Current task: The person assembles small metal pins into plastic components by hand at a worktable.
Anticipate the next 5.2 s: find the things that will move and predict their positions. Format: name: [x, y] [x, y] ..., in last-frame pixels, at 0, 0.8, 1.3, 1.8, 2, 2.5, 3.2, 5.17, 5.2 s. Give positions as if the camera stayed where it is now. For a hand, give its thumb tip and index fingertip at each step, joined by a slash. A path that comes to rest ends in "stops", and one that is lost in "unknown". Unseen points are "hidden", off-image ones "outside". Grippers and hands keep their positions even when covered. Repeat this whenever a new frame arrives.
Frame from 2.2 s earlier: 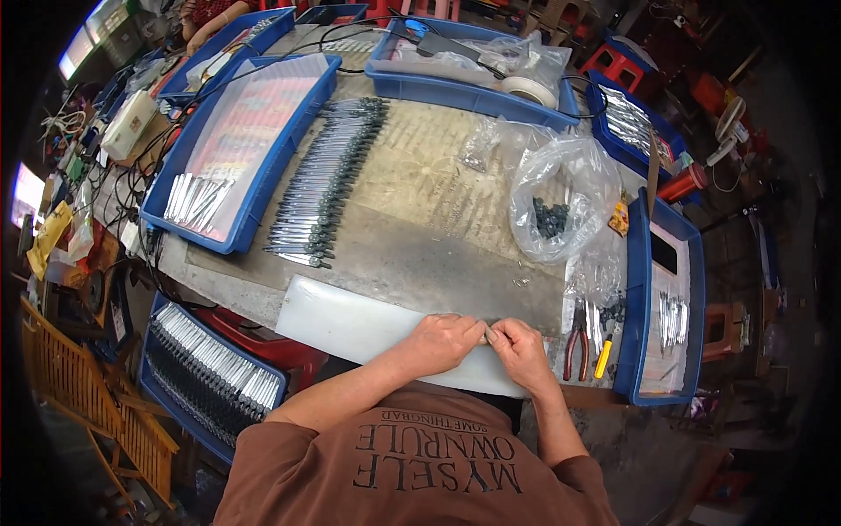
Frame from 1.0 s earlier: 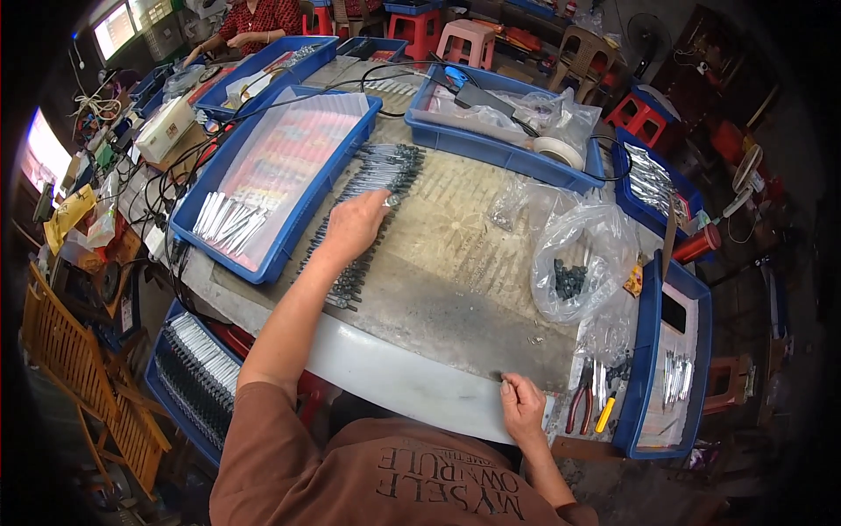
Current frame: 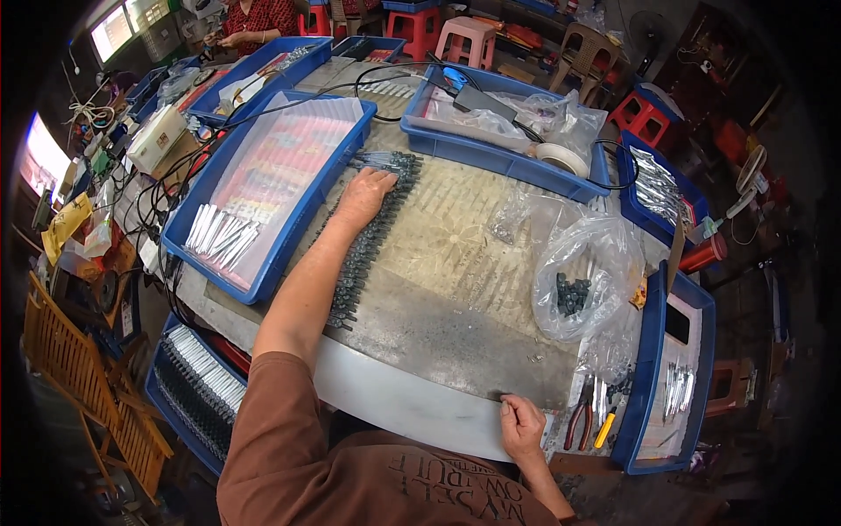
left hand: [390, 188]/[394, 178] [379, 198]/[378, 185] [238, 220]/[233, 206] [242, 244]/[242, 237] [242, 240]/[241, 235] [234, 238]/[233, 234] [231, 230]/[232, 226] [436, 361]/[436, 360] [437, 361]/[438, 361]
right hand: [506, 403]/[506, 399] [505, 401]/[506, 396] [509, 398]/[509, 393] [511, 396]/[511, 391] [511, 397]/[510, 392] [510, 396]/[510, 393] [509, 397]/[509, 394] [668, 391]/[667, 389] [673, 393]/[671, 392]

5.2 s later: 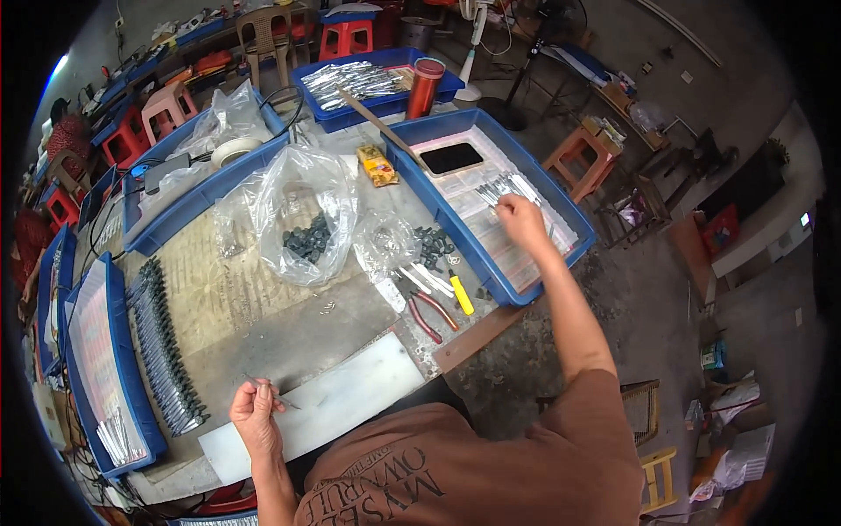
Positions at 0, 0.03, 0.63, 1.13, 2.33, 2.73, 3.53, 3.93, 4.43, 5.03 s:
slim silver metal leg: [269, 392] [272, 392] [287, 394] [293, 394] [335, 373] [335, 373] [336, 376] [345, 388] [341, 374] [334, 362]
second slim silver metal leg: hidden hidden hidden [492, 243] [349, 377] [349, 376] [346, 381] [348, 386] [344, 374] [337, 363]
left hand: [263, 385]/[265, 384] [265, 385]/[267, 384] [280, 386]/[280, 384] [285, 384]/[289, 383] [333, 369]/[338, 362] [335, 368]/[339, 367] [335, 370]/[339, 370] [351, 397]/[347, 398] [348, 377]/[338, 367] [334, 371]/[326, 365]
right hand: [496, 211]/[495, 210] [507, 206]/[507, 207] [510, 226]/[510, 225] [483, 227]/[489, 225] [350, 381]/[352, 377] [351, 381]/[351, 378] [349, 385]/[352, 379] [348, 385]/[354, 378] [342, 363]/[354, 366] [341, 330]/[348, 331]

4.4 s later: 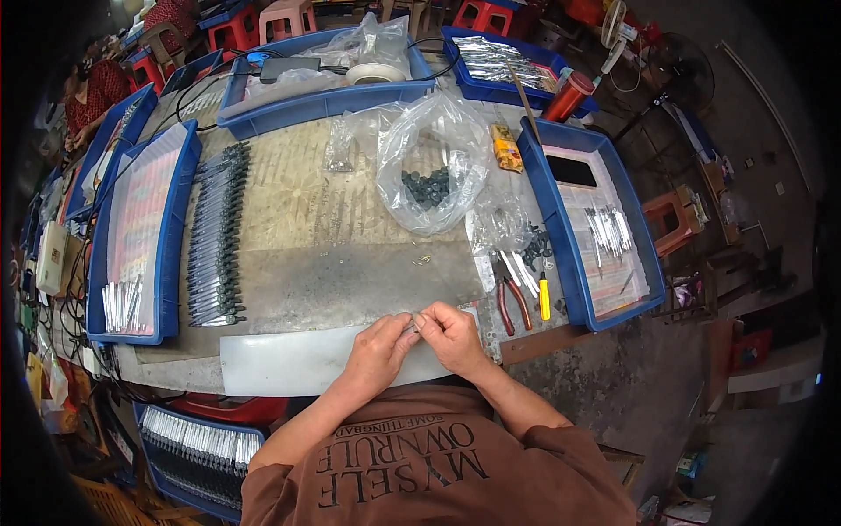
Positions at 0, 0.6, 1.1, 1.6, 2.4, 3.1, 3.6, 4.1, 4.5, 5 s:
slim silver metal leg: [410, 327] [405, 313] [405, 313] [404, 311] [405, 312] [407, 321] stops
second slim silver metal leg: [414, 329] [408, 316] [407, 316] [406, 314] [408, 314] [410, 323] stops
dark plastic compass head: hidden hidden hidden hidden [429, 291] [425, 312] [427, 313] [427, 312] [429, 315] [426, 319]
left hand: [416, 333]/[411, 320] [400, 322]/[397, 313] [405, 323]/[399, 314] [405, 323]/[399, 311] [404, 322]/[397, 313] [406, 329]/[398, 320] stops
right hand: [417, 318]/[425, 325] [428, 285]/[432, 288] [435, 205]/[428, 201] [439, 197]/[435, 188] [440, 282]/[436, 279] [438, 304]/[434, 298] [438, 306]/[436, 300] [438, 306]/[437, 300] [441, 303]/[440, 304] [436, 304]/[437, 313]

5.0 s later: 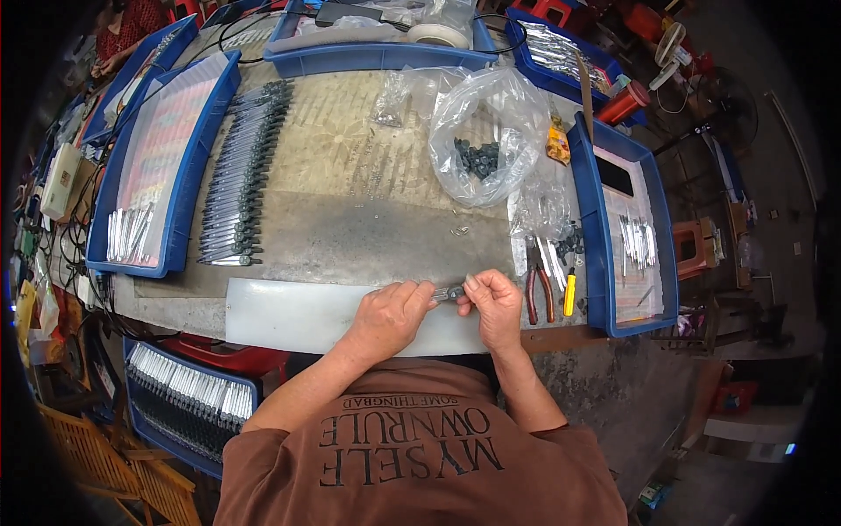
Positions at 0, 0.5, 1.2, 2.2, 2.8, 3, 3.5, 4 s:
dark plastic compass head: [455, 292] [451, 293] [443, 297] [441, 305] [441, 307] [441, 301] [443, 295] [436, 285]
right hand: [469, 278]/[467, 288] [466, 279]/[464, 290] [452, 304]/[452, 285] [446, 311]/[447, 297] [449, 313]/[448, 298] [448, 310]/[449, 294] [451, 303]/[449, 289] [482, 247]/[481, 238]

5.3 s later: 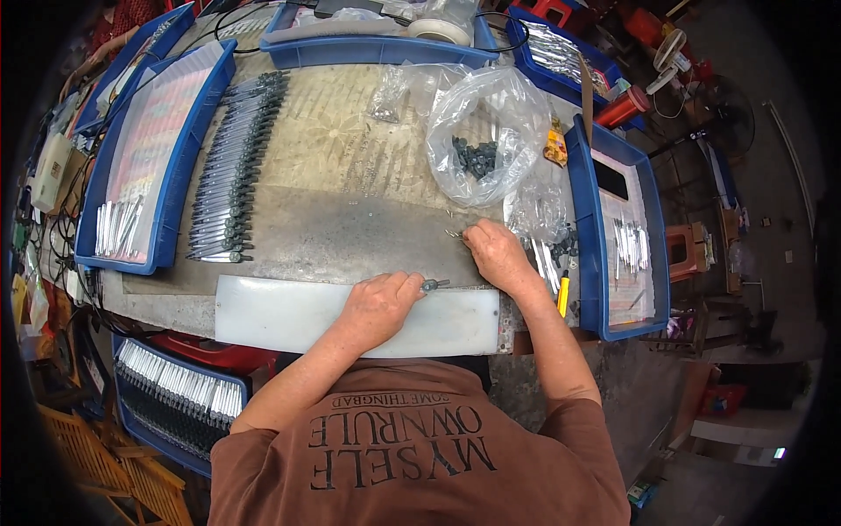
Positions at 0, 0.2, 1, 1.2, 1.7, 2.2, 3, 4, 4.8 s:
right hand: [471, 241]/[473, 239] [471, 241]/[475, 240] [448, 281]/[454, 279] [445, 284]/[450, 282] [446, 283]/[448, 281] [462, 254]/[465, 253] [470, 236]/[471, 233] [445, 289]/[449, 285] [446, 282]/[452, 277]

